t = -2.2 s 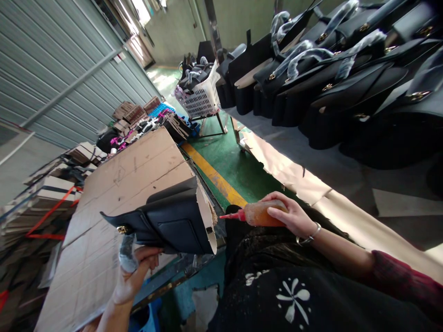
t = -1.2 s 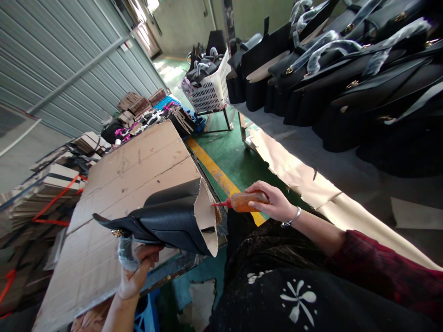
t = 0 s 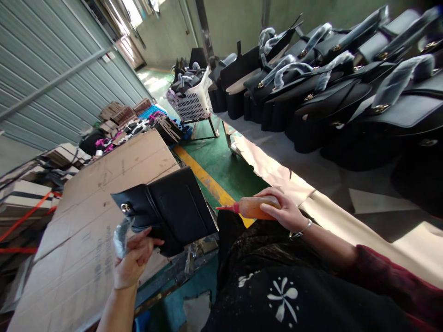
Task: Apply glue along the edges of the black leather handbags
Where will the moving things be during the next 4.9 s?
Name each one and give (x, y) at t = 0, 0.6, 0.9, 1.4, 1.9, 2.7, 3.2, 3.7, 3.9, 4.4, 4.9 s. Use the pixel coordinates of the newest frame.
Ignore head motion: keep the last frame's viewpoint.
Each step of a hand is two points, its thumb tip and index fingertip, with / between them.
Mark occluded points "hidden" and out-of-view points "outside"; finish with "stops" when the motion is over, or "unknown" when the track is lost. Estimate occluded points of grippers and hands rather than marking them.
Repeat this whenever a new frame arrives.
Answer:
black leather handbag: (168, 211) (167, 225) (169, 226) (167, 226) (166, 226) (166, 227) (166, 227) (166, 226) (166, 226) stops
glue bottle with red nozzle: (253, 207) (243, 205) (236, 206) (241, 217) (235, 210) (240, 221) (239, 219) (245, 232) (244, 234) (241, 225) (240, 222)
left hand: (143, 245)/(146, 230) (132, 254)/(139, 236) (129, 255)/(141, 237) (134, 255)/(141, 238) (136, 254)/(141, 239) stops
right hand: (260, 205)/(258, 200) (247, 203)/(247, 198) (240, 203)/(241, 199) (245, 213)/(244, 207) (239, 206)/(240, 202) (244, 216)/(244, 211) (243, 216)/(243, 211) (250, 229)/(247, 222) (249, 232)/(246, 223) (247, 224)/(245, 217) (244, 221)/(243, 214)

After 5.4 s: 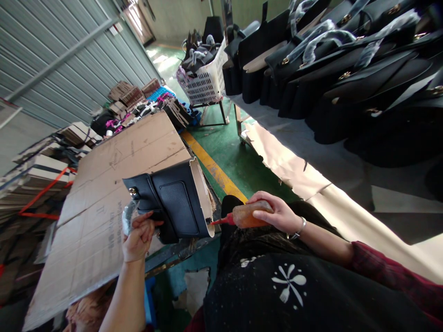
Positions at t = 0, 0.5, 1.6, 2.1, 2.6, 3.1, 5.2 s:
black leather handbag: (171, 203) (172, 202) (172, 201) (171, 201) (169, 205) (164, 210) (158, 214)
left hand: (145, 228)/(150, 214) (146, 228)/(151, 214) (145, 228)/(150, 213) (145, 227)/(151, 214) (147, 238)/(151, 229) (145, 254)/(152, 241) (150, 259)/(153, 251)
right hand: (252, 213)/(250, 205) (250, 208)/(249, 202) (253, 222)/(250, 209) (254, 225)/(250, 211) (255, 218)/(252, 207) (254, 216)/(252, 206) (262, 209)/(259, 209)

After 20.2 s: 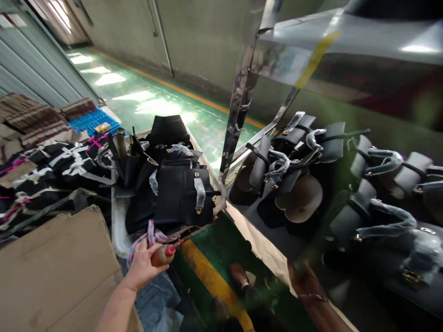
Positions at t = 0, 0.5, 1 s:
glue bottle with red nozzle: (163, 255) (167, 266) (175, 278)
metal shelf rack of handbags: (332, 161) (357, 172) (335, 155)
left hand: (166, 265)/(166, 246) (169, 275)/(168, 257) (183, 286)/(175, 269)
right hand: (299, 255)/(300, 257) (292, 249)/(292, 249) (288, 245)/(287, 244)

